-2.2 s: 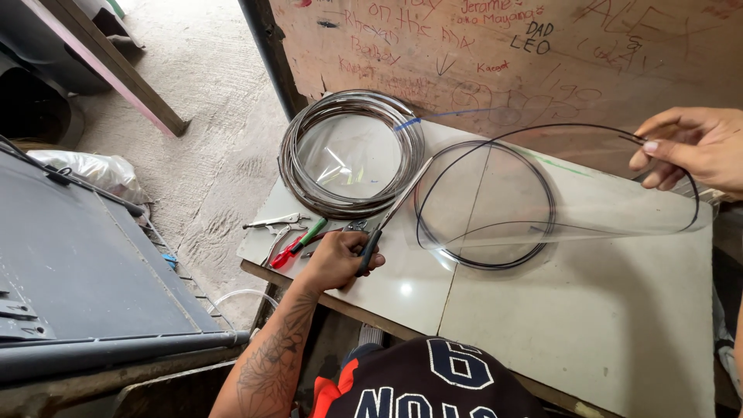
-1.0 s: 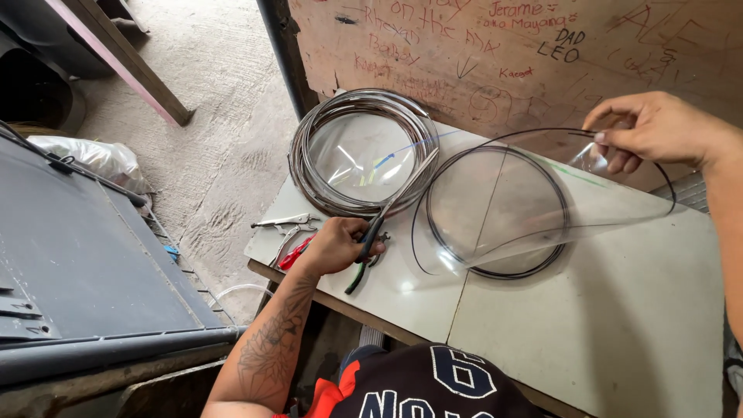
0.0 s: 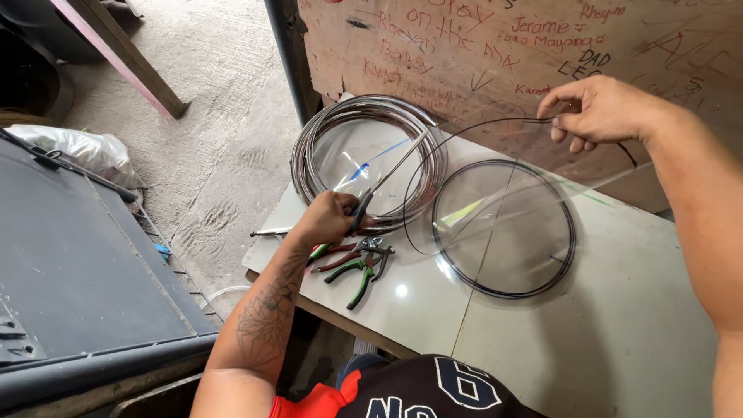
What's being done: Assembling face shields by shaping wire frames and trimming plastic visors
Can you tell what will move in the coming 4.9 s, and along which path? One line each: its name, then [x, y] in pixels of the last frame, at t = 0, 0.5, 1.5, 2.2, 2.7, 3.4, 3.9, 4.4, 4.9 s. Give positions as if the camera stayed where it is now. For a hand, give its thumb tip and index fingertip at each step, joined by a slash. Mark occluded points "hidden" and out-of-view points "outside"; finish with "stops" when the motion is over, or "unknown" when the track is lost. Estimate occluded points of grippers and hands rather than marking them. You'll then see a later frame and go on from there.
black-handled scissors: [370, 194] [377, 172] [372, 199] [443, 227] [489, 203] [492, 211] [468, 212] [468, 244] [487, 264]
clear plastic sheet with black circle: [520, 174] [510, 157] [633, 131] [739, 176] [590, 234] [576, 258] [677, 223] [723, 213] [736, 250]
left hand: [375, 224]/[365, 219] [381, 199]/[373, 196] [387, 212]/[385, 220] [466, 245]/[457, 249] [522, 236]/[495, 229] [491, 244]/[480, 240] [492, 244]/[475, 232] [474, 291]/[466, 271] [475, 309]/[480, 299]
right hand: [557, 120]/[539, 120] [544, 100]/[515, 103] outside outside [668, 310]/[686, 305] [656, 317]/[663, 305] [736, 321]/outside outside outside

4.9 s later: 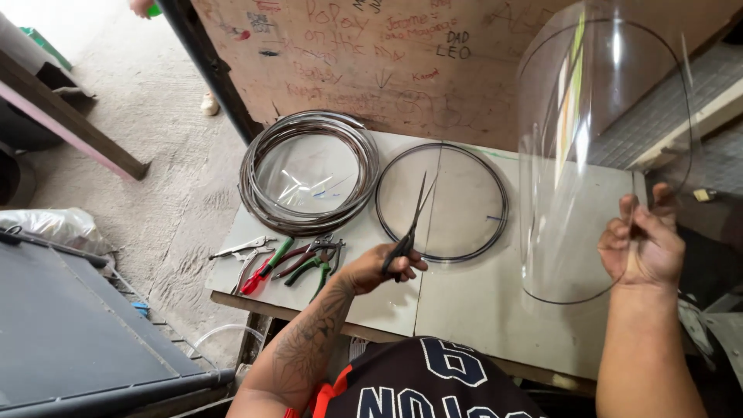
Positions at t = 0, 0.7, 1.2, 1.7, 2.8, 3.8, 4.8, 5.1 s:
black-handled scissors: [413, 225] [510, 230] [535, 215] [529, 216] [545, 259] [520, 284] stops
clear plastic sheet with black circle: [604, 160] [692, 201] [706, 270] [707, 269] [739, 365] [701, 394] [675, 397] [675, 394]
left hand: [407, 264]/[418, 260] [467, 264]/[513, 269] [514, 253]/[528, 254] [517, 251]/[513, 251] [528, 287]/[519, 286] [502, 312]/[492, 307] [500, 308]/[490, 304] [500, 306]/[488, 302]
right hand: [637, 211]/[662, 190] outside outside outside outside outside outside outside

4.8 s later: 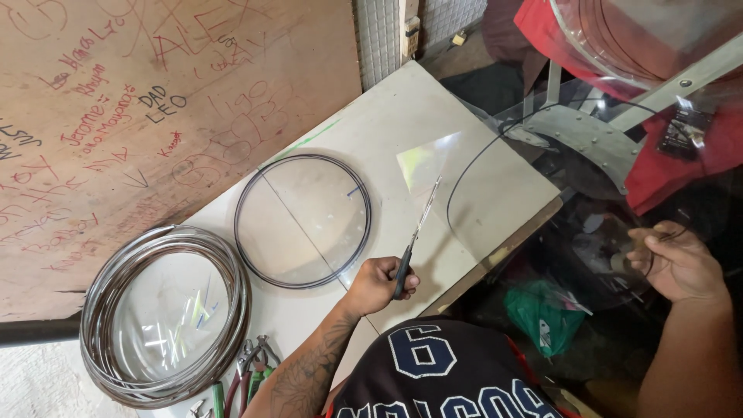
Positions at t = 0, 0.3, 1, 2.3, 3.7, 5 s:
black-handled scissors: [412, 242] [410, 242] [404, 242] [361, 241] [105, 311] [280, 306]
clear plastic sheet with black circle: [563, 203] [562, 201] [551, 203] [533, 182] [387, 131] [309, 220]
left hand: [418, 280]/[410, 283] [417, 279]/[407, 283] [410, 279]/[402, 281] [368, 263]/[357, 270] [159, 308]/[138, 330] [304, 319]/[291, 328]
right hand: [649, 239]/[657, 227] [645, 238]/[652, 229] [645, 223]/[644, 215] [601, 187]/[599, 177] [480, 144]/[475, 131] [404, 225]/[409, 213]

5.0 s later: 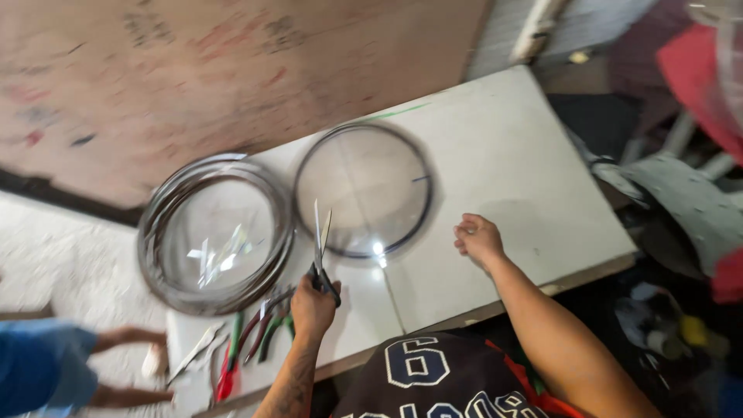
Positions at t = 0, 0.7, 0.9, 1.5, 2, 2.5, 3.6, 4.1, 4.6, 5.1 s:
black-handled scissors: [318, 262] [398, 239] [392, 242] [386, 234] [375, 178] [513, 71] [381, 167] [390, 206] [433, 229] [437, 227]
clear plastic sheet with black circle: hidden outside outside outside [631, 159] [634, 226] [545, 182] [592, 167] [624, 138] [623, 146]
left hand: [337, 283]/[321, 286] [415, 260]/[397, 259] [410, 267]/[395, 269] [411, 258]/[398, 256] [417, 205]/[401, 195] [519, 144]/[503, 122] [401, 182]/[395, 187] [422, 232]/[404, 232] [452, 266]/[436, 267] [456, 264]/[440, 269]
right hand: [457, 228]/[464, 217] [691, 117]/[736, 87] [716, 104]/outside outside outside [605, 108]/[585, 86] [635, 171]/[632, 156] [718, 162]/[722, 149] outside outside

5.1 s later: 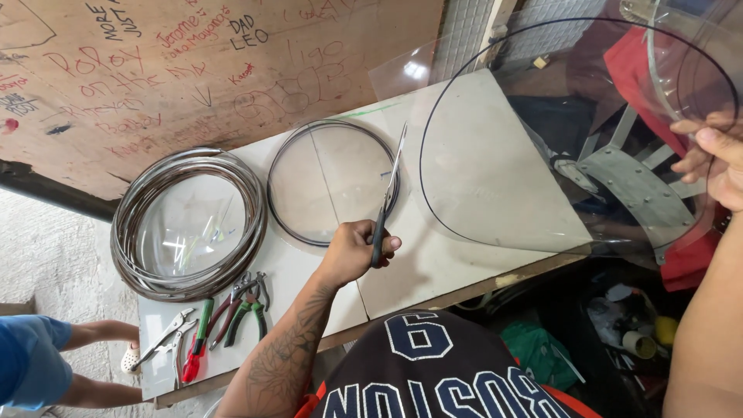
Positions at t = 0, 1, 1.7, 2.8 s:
clear plastic sheet with black circle: [569, 137] [557, 159] [547, 171] [528, 199]
right hand: [703, 129]/[706, 119] [678, 142]/[673, 133] [659, 140]/[646, 135] [611, 157]/[595, 148]

